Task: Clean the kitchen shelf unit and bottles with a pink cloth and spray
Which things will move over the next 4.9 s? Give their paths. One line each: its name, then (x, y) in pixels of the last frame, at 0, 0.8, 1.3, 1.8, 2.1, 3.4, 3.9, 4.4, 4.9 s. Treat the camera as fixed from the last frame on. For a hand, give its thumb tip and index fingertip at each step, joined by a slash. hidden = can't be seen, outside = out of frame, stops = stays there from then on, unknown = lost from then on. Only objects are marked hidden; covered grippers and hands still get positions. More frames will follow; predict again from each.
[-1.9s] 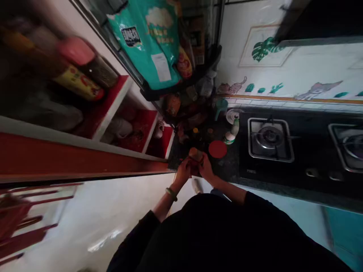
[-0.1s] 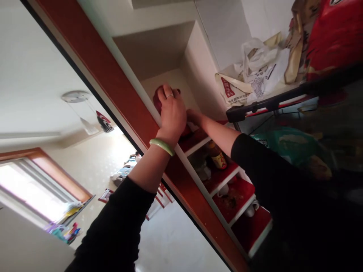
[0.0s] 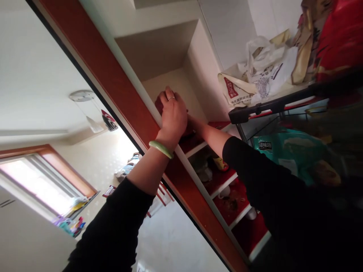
pink cloth: (161, 102) (246, 235) outside outside outside (175, 117) (170, 104) (168, 101) (223, 193)
clear bottle with red cap: hidden (222, 137) outside outside outside hidden hidden hidden outside

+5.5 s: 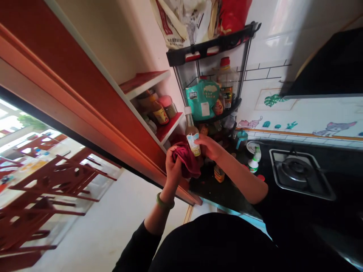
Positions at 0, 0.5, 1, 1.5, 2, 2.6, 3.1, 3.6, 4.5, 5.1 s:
pink cloth: (187, 160) (196, 168) (202, 170) (196, 169) (204, 168) (236, 172) (265, 212) outside hidden hidden
oil bottle with white cap: (193, 138) (204, 150) (217, 167) (224, 177) (226, 168) (257, 173) (296, 236) outside hidden hidden
left hand: (183, 152)/(180, 149) (193, 162)/(193, 158) (199, 166)/(198, 162) (193, 168)/(193, 163) (202, 165)/(202, 161) (236, 171)/(237, 167) (266, 211)/(271, 208) outside unknown
right hand: (194, 143)/(191, 140) (204, 156)/(202, 151) (216, 168)/(217, 164) (222, 177)/(224, 175) (224, 169)/(225, 166) (255, 174)/(254, 170) (304, 246)/(292, 226) unknown

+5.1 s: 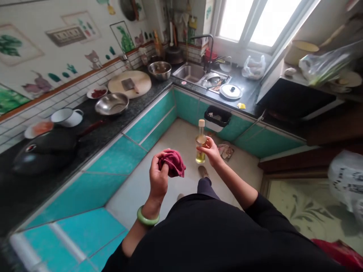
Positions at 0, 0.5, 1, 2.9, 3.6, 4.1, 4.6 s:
pink cloth: (172, 162) (183, 130) (161, 151) hidden hidden hidden hidden
oil bottle with white cap: (201, 144) (221, 110) hidden hidden hidden hidden hidden
left hand: (169, 158)/(167, 155) (182, 124)/(178, 123) (154, 149)/(150, 153) unknown
right hand: (197, 148)/(201, 139) (221, 112)/(223, 108) (187, 124)/(187, 122) unknown

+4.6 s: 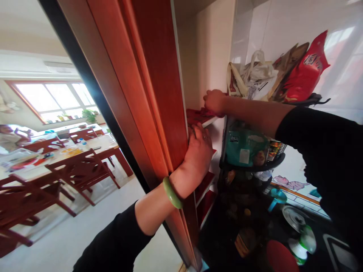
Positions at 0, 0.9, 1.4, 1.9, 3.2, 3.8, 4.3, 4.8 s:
pink cloth: (208, 113) (199, 113) (193, 114) hidden hidden (216, 81) (218, 118) (217, 143)
green and white spray bottle: (301, 246) (301, 246) (301, 246) (301, 246) (303, 188) (257, 134) (237, 123) (222, 112)
left hand: (210, 150)/(206, 128) (207, 152)/(207, 130) (216, 143)/(212, 121) unknown

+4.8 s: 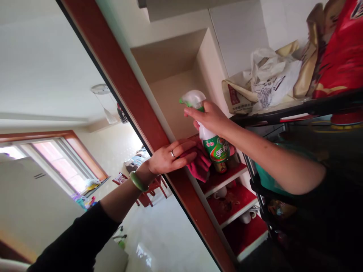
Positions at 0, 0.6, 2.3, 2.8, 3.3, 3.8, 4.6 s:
pink cloth: (197, 162) (200, 159) (180, 180) (189, 186) (191, 180) stops
green and white spray bottle: (210, 132) (238, 98) (181, 165) (184, 164) (219, 124) (266, 159) (223, 157)
left hand: (185, 156)/(196, 155) (186, 155)/(197, 153) (183, 168)/(194, 164) (181, 178)/(190, 175) (181, 182)/(191, 170) (183, 179)/(192, 170) (184, 177)/(192, 171)
right hand: (179, 106)/(188, 114) (223, 54)/(229, 57) (195, 119)/(202, 128) (186, 94)/(191, 109) (200, 80)/(203, 91) (236, 118)/(238, 129) (210, 117)/(214, 129)

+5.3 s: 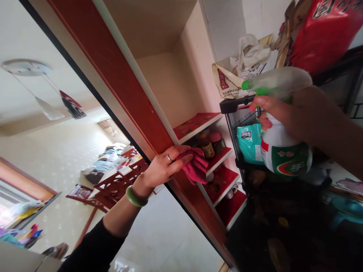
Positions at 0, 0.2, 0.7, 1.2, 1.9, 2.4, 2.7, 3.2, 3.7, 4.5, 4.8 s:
pink cloth: (196, 165) (194, 166) (195, 166) (197, 178) (199, 164) (197, 166) (196, 166) (197, 167) (197, 167) (194, 169) (194, 174)
green and white spray bottle: (282, 130) (280, 139) (230, 139) (240, 156) (205, 60) (223, 85) (201, 66) (188, 84) (193, 77) (201, 84) hidden
left hand: (183, 164)/(194, 156) (184, 164)/(193, 157) (183, 166)/(194, 157) (184, 178)/(196, 168) (189, 168)/(196, 154) (188, 166)/(197, 155) (186, 165)/(197, 155) (188, 167)/(197, 156) (188, 167)/(195, 155) (186, 167)/(195, 158) (184, 166)/(194, 160)
right hand: (252, 103)/(257, 119) (247, 111)/(260, 129) (197, 102)/(201, 110) (207, 130)/(206, 130) outside (201, 15)/(200, 35) outside/(178, 7) (173, 41)/(174, 49) (195, 44)/(195, 43) (202, 49)/(203, 48) unknown

